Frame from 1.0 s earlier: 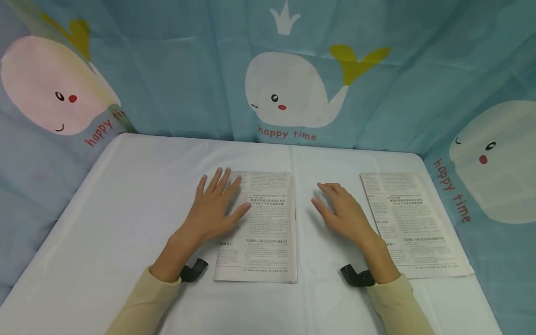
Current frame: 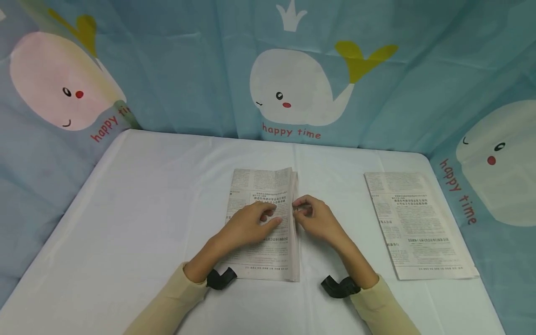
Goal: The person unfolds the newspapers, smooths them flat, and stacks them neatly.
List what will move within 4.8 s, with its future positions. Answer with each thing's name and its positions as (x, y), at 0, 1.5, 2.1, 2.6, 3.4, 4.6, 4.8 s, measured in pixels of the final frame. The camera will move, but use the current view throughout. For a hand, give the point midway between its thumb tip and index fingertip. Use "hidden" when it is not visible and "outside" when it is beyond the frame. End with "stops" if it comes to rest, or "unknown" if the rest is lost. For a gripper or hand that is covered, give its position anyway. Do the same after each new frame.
newspaper with red masthead: (262, 223) (270, 230) (256, 239) (260, 255) (264, 268) (260, 269) (260, 272)
left hand: (273, 215) (266, 221) (203, 218) (185, 234) (185, 248) (181, 253) (177, 255)
right hand: (289, 212) (282, 213) (314, 227) (328, 242) (335, 257) (338, 260) (334, 262)

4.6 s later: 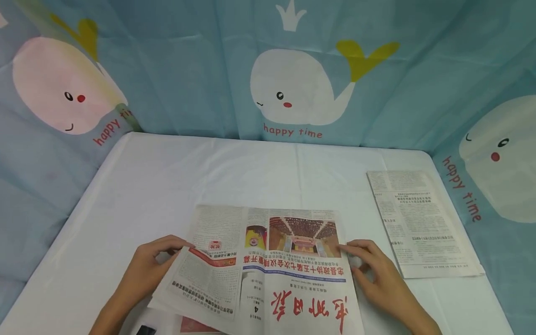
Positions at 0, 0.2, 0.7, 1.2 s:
newspaper with red masthead: (264, 270) (263, 273) (263, 272) (266, 248)
left hand: (185, 255) (181, 257) (174, 242) (174, 217)
right hand: (342, 260) (338, 261) (344, 262) (353, 229)

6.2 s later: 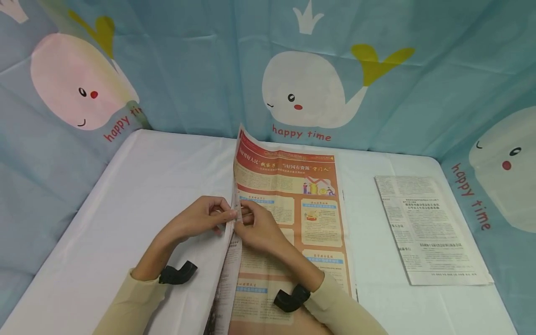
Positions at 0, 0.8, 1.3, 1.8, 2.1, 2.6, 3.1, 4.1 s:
newspaper with red masthead: (285, 237) (270, 245) (260, 239) (262, 239) (260, 238) (260, 241) (259, 241) (252, 236)
left hand: (227, 219) (225, 212) (208, 208) (196, 212) (187, 211) (168, 206) (144, 204) (106, 198)
right hand: (229, 214) (241, 214) (266, 206) (300, 203) (313, 202) (336, 199) (365, 193) (388, 214)

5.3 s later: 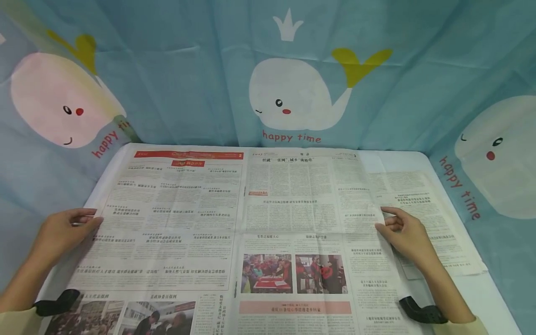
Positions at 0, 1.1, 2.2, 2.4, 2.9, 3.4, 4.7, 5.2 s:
newspaper with red masthead: (237, 242) (247, 246) stops
newspaper with red masthead: (425, 221) (425, 221) (425, 221) (425, 221) (421, 223) (414, 224) (385, 215) (352, 219)
left hand: (84, 218) (98, 211) (187, 191) (198, 192) (204, 195) (207, 196) (215, 200) (234, 209)
right hand: (376, 218) (389, 212) (423, 199) (428, 200) (435, 206) (439, 212) (405, 204) (374, 207)

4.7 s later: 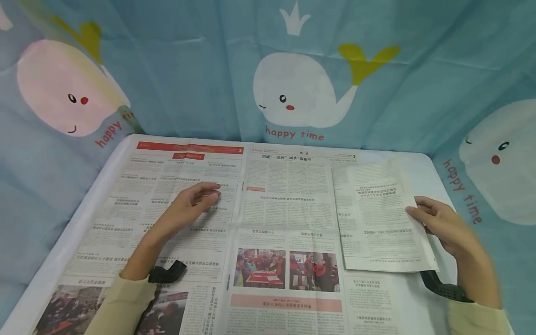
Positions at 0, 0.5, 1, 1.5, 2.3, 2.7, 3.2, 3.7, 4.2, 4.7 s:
newspaper with red masthead: (381, 216) (348, 219) (330, 221) (310, 225) (278, 242) (271, 249) (273, 251) (275, 256) (279, 257) (275, 266)
left hand: (211, 193) (230, 204) (251, 211) (271, 222) (283, 235) (286, 239) (287, 242) (281, 245) (261, 243) (211, 250)
right hand: (402, 206) (371, 208) (354, 209) (334, 213) (299, 230) (291, 236) (288, 238) (287, 240) (309, 240) (338, 254)

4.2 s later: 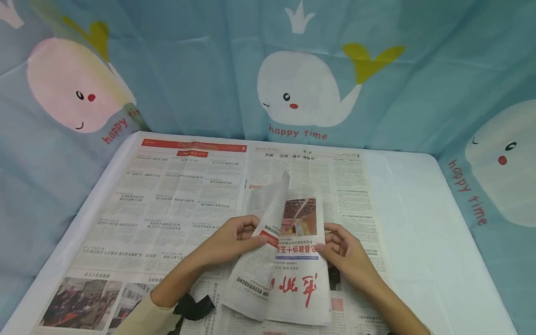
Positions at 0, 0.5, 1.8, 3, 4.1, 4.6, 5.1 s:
newspaper with red masthead: (281, 254) (276, 263) (283, 275) (287, 278) (297, 239) (297, 236) (293, 233)
left hand: (262, 240) (213, 246) (198, 250) (199, 262) (209, 209) (217, 191) (222, 189)
right hand: (311, 239) (340, 253) (361, 269) (366, 277) (381, 226) (370, 206) (361, 203)

